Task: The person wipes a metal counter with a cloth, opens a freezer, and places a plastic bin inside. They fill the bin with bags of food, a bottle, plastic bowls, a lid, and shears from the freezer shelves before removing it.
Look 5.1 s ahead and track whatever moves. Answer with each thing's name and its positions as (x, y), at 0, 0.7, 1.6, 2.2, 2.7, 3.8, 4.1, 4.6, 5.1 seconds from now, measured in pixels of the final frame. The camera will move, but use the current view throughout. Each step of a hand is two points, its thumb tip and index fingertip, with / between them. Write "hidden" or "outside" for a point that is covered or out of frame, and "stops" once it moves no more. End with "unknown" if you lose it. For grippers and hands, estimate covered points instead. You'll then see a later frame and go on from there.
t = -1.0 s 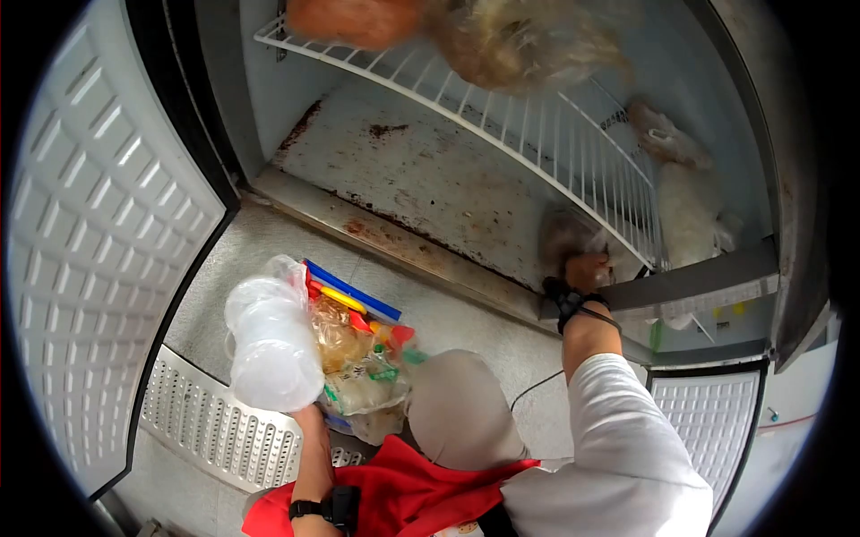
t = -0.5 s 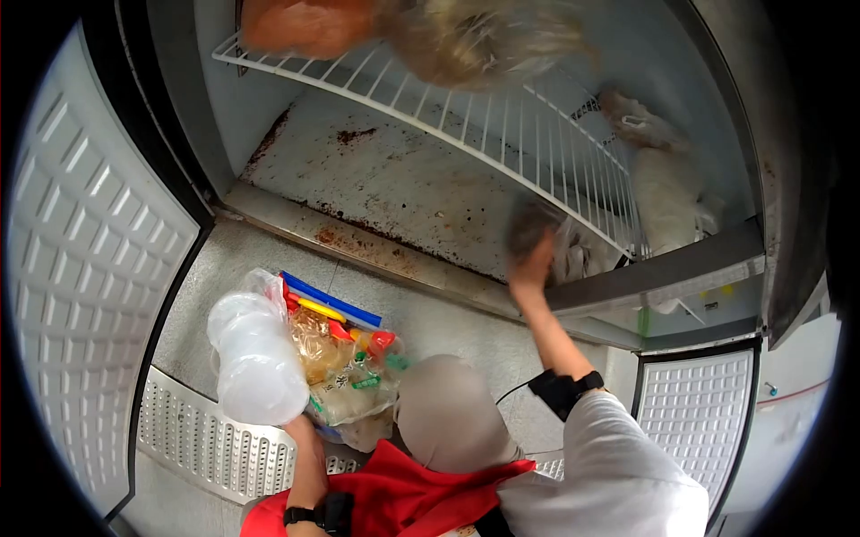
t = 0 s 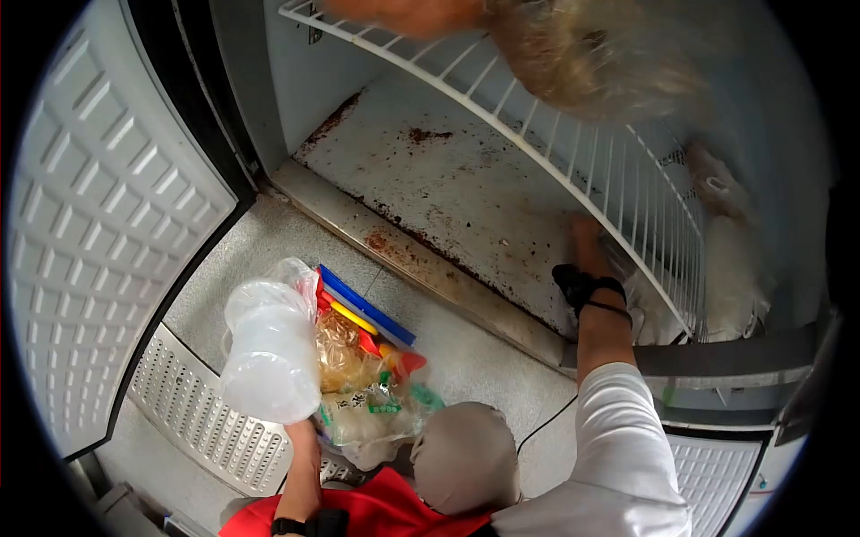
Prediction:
plastic bin with blue handles, filled with bowls and food bags: (336, 365) (337, 368) (330, 366) (335, 371) (327, 373) (310, 367) stops
round translucent plastic lid: hidden (511, 231) (444, 246) (351, 394) (350, 391) (349, 411) (350, 412) stops
left hand: (296, 396)/(289, 389) (298, 394)/(291, 385) (296, 396)/(289, 386) (298, 396)/(299, 387) (311, 420)/(321, 417) (290, 410)/(269, 398) stops
right hand: (567, 218)/(581, 208) (528, 236)/(548, 220) (481, 238)/(480, 223) (365, 375)/(340, 364) (367, 370)/(350, 355) (387, 378)/(389, 353) (388, 380)/(387, 350) (463, 405)/(459, 390) (447, 385)/(457, 381)

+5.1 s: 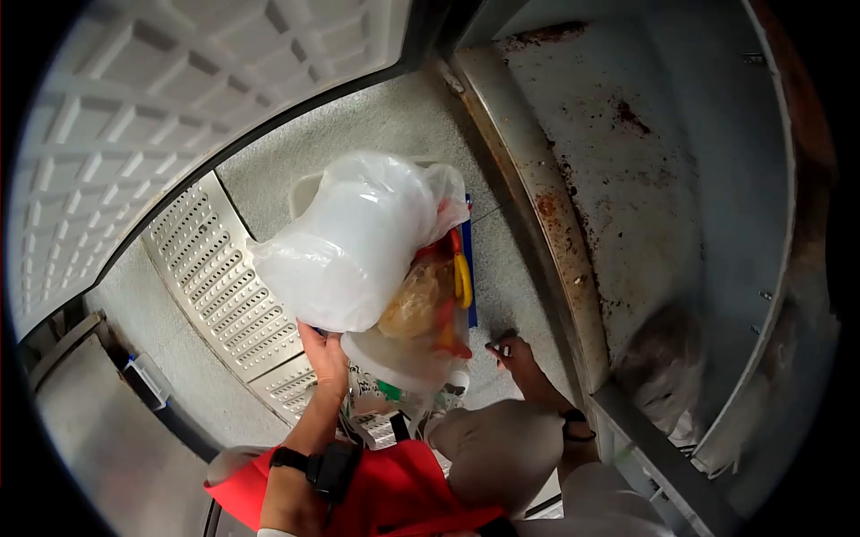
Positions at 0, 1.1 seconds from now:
plastic bin with blue handles, filled with bowls and food bags: (383, 285) (358, 390)
round translucent plastic lid: (398, 360) (396, 446)
left hand: (339, 322)/(313, 302) (299, 435)/(277, 402)
right hand: (489, 350)/(499, 351) (444, 425)/(433, 396)

